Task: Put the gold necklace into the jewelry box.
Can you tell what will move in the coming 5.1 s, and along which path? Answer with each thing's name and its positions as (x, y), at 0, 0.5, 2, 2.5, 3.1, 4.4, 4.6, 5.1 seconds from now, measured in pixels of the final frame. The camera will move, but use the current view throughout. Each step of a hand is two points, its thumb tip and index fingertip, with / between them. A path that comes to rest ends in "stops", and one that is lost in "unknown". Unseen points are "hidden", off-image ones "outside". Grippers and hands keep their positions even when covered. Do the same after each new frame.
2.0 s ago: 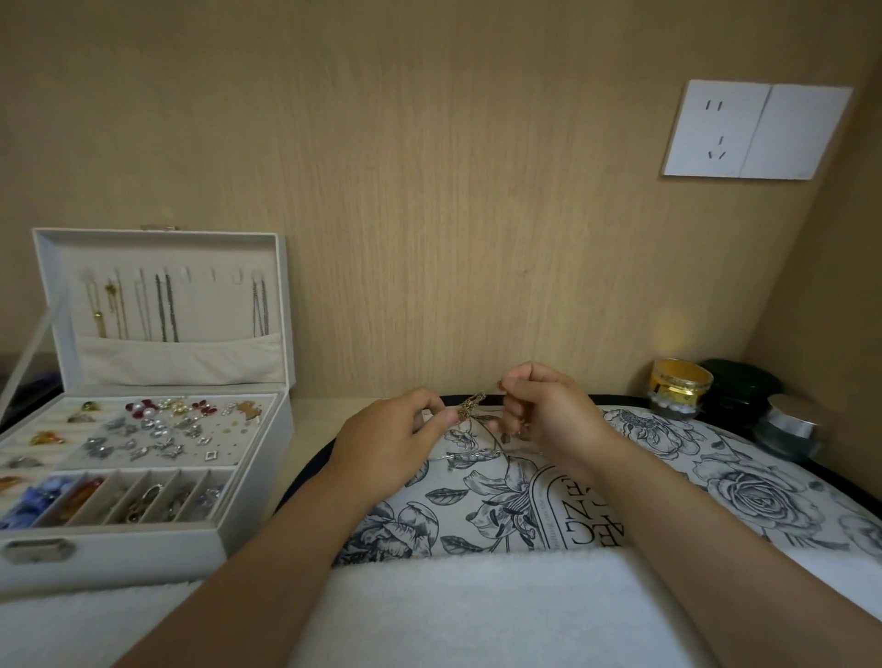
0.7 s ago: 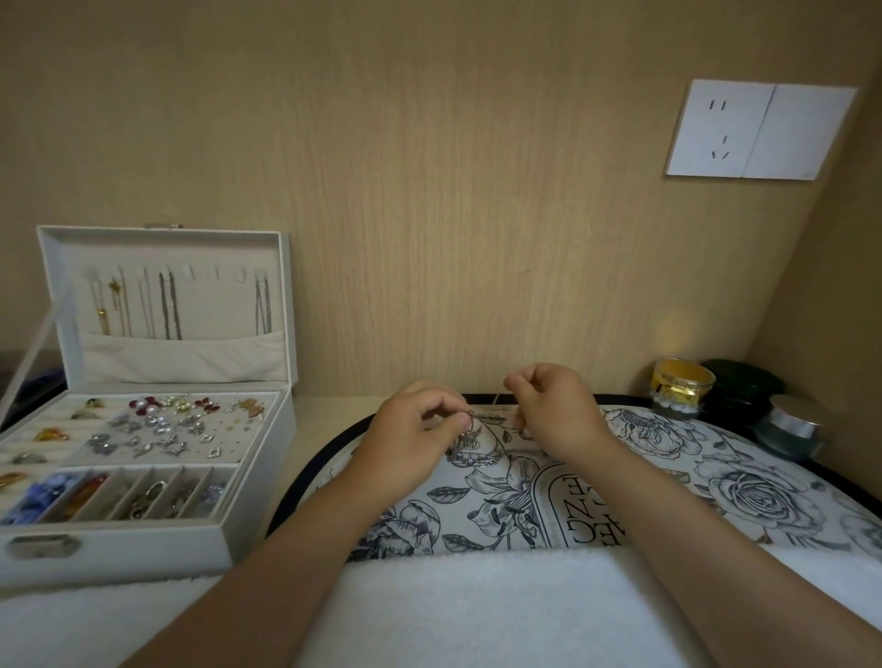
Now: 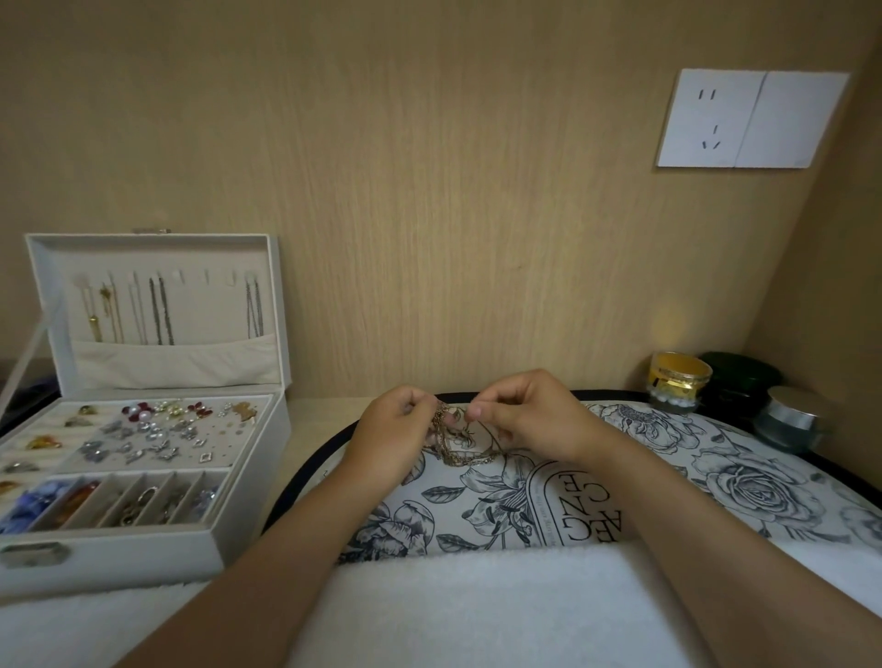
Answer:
left hand: (432, 395)/(443, 411) (423, 391)/(437, 411) (441, 419)/(433, 435) (420, 415)/(420, 435) (415, 389)/(415, 430) (447, 413)/(460, 415) (450, 414)/(461, 425) (446, 405)/(452, 430)
right hand: (465, 408)/(463, 418) (487, 398)/(493, 413) (500, 438)/(508, 443) (462, 453)/(452, 441) (499, 387)/(506, 408) (473, 418)/(472, 428) (467, 409)/(462, 429) (465, 408)/(463, 420)

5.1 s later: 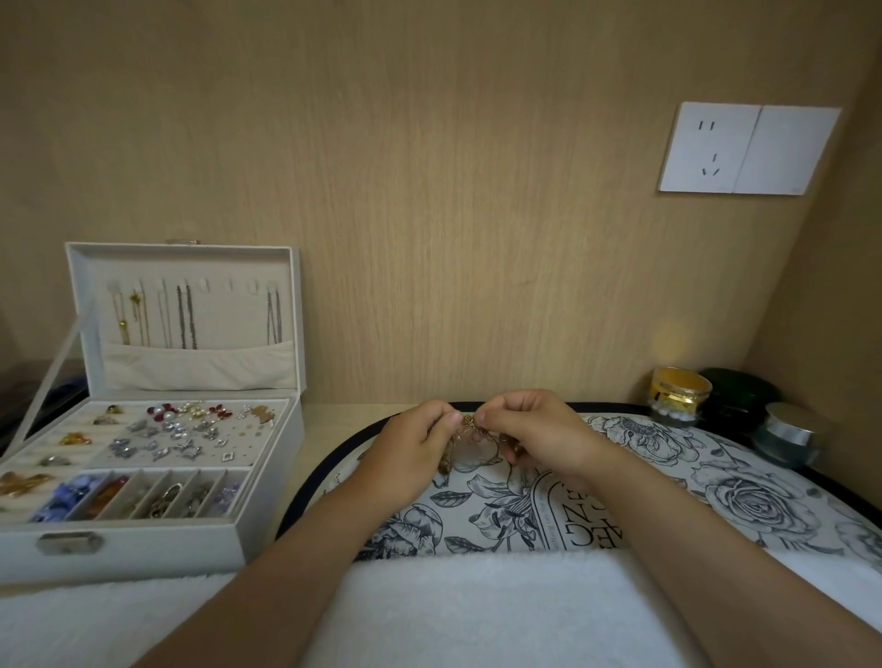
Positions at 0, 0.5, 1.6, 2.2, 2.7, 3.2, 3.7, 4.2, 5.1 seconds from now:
left hand: (455, 413)/(460, 437) (468, 422)/(471, 420) (446, 421)/(439, 432) (457, 407)/(467, 424) (454, 409)/(466, 417) (457, 410)/(469, 399) (454, 402)/(452, 405) (449, 372)/(445, 421) (458, 428)/(463, 429)
right hand: (473, 416)/(471, 427) (473, 404)/(477, 432) (476, 420)/(479, 416) (490, 413)/(498, 410) (478, 433)/(466, 439) (473, 417)/(477, 420) (470, 423)/(461, 427) (483, 399)/(478, 412) (480, 405)/(489, 434)

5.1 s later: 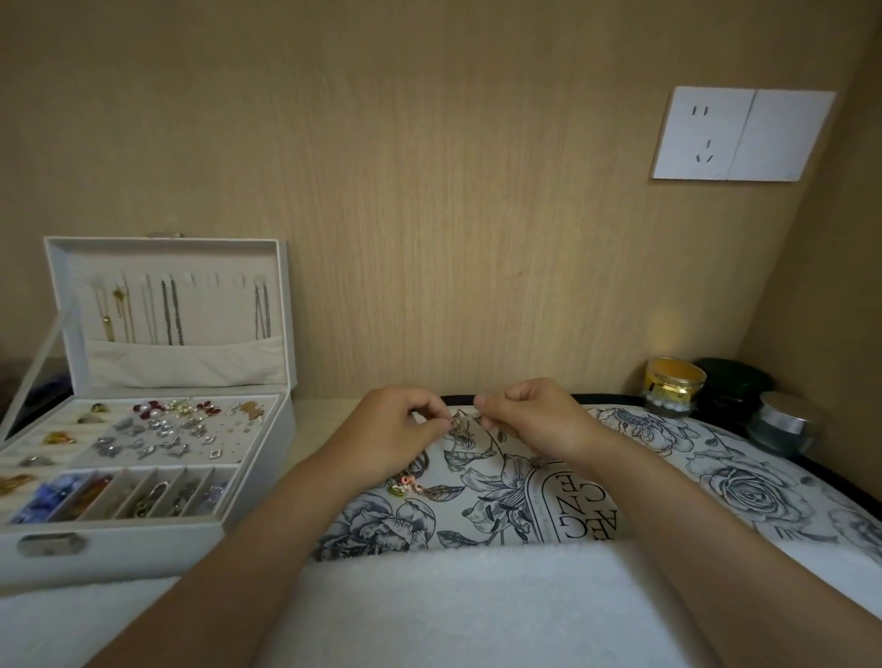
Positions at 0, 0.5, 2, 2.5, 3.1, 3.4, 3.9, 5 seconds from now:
left hand: (450, 421)/(456, 423) (442, 395)/(448, 405) (460, 414)/(466, 414) (450, 406)/(458, 410) (447, 414)/(453, 411) (465, 413)/(461, 406) (455, 420)/(450, 425) (456, 419)/(462, 415)
right hand: (473, 398)/(482, 428) (466, 414)/(470, 434) (476, 394)/(472, 404) (457, 403)/(459, 413) (458, 410)/(458, 424) (465, 408)/(457, 413) (460, 421)/(457, 426) (468, 419)/(464, 423)

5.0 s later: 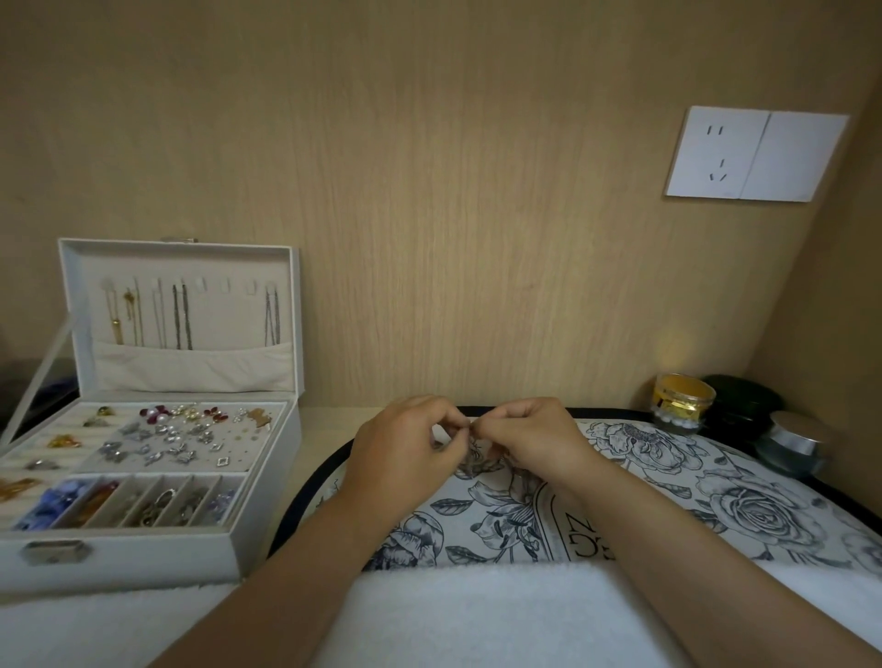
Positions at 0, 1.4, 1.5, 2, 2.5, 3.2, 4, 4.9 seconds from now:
left hand: (466, 431)/(472, 427) (464, 421)/(464, 422) (464, 423)/(462, 427) (459, 421)/(466, 414) (453, 430)/(452, 432) (474, 428)/(471, 408) (467, 433)/(467, 436) (463, 420)/(469, 436)

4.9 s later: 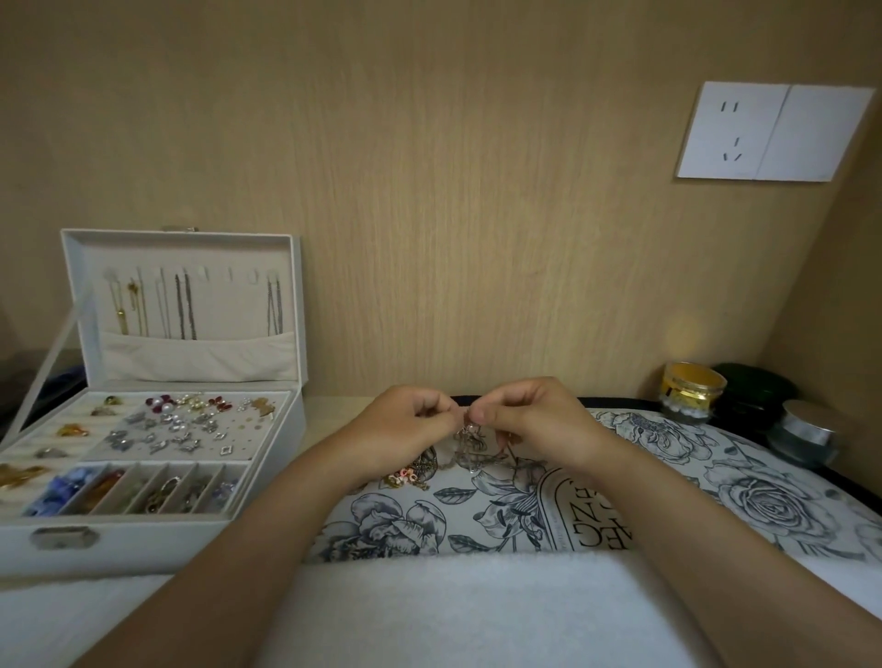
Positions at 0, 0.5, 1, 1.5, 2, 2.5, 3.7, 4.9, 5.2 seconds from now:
tangled gold necklace: (469, 439) (472, 438) (456, 436) (443, 424) (446, 404) (454, 407) (460, 427) (466, 420) (472, 420)
left hand: (466, 410)/(472, 425) (465, 415)/(475, 438) (471, 403)/(479, 426) (450, 379)/(460, 400) (424, 364)/(434, 374) (453, 371)/(457, 376) (461, 397)/(467, 408) (451, 399)/(466, 397) (467, 397)/(474, 402)
right hand: (468, 412)/(464, 417) (472, 410)/(468, 414) (466, 428)/(468, 439) (452, 417)/(450, 426) (472, 399)/(475, 407) (462, 400)/(458, 392) (468, 425)/(471, 431) (476, 400)/(468, 396) (479, 394)/(472, 388)

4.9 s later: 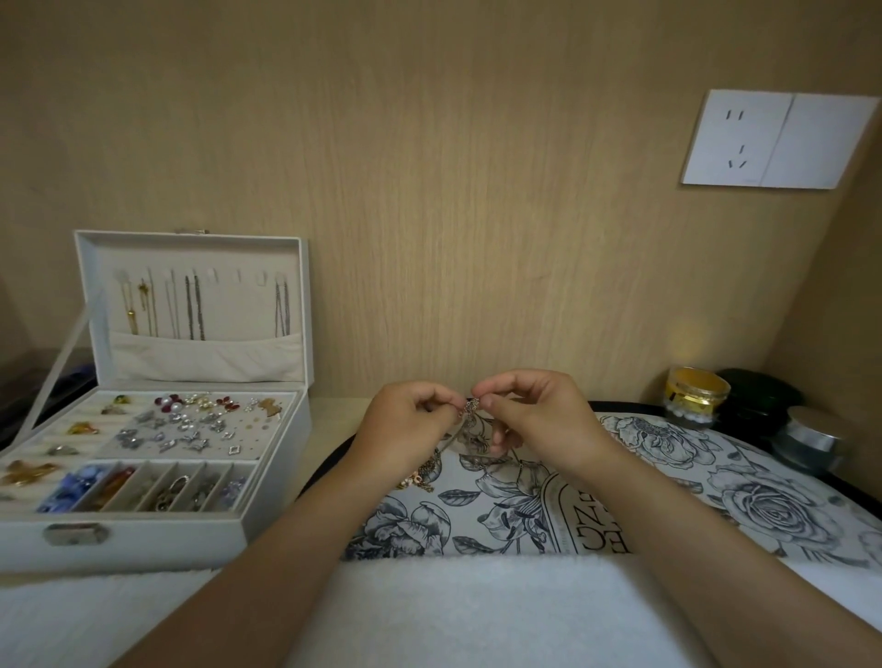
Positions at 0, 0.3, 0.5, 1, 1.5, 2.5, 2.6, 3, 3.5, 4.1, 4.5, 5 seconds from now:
tangled gold necklace: (471, 423) (477, 422) (473, 422) (475, 438) (473, 433) (468, 435) (468, 434) (472, 427) (480, 430) (476, 440) stops
left hand: (456, 402)/(471, 400) (472, 399)/(480, 405) (464, 394)/(473, 409) (476, 411)/(475, 412) (467, 425)/(470, 411) (445, 400)/(454, 411) (461, 406)/(463, 414) (464, 414)/(467, 404) (479, 425)/(478, 409) (474, 420)/(473, 412) (479, 418)/(477, 409) (457, 407)/(465, 433)
right hand: (481, 403)/(474, 398) (484, 396)/(477, 391) (481, 397)/(470, 393) (476, 415)/(479, 417) (478, 412)/(484, 434) (472, 403)/(479, 430) (472, 402)/(475, 432) (478, 399)/(480, 427) (477, 395)/(484, 429) (474, 411)/(471, 412) (476, 406)/(474, 414) (494, 432)/(493, 438)

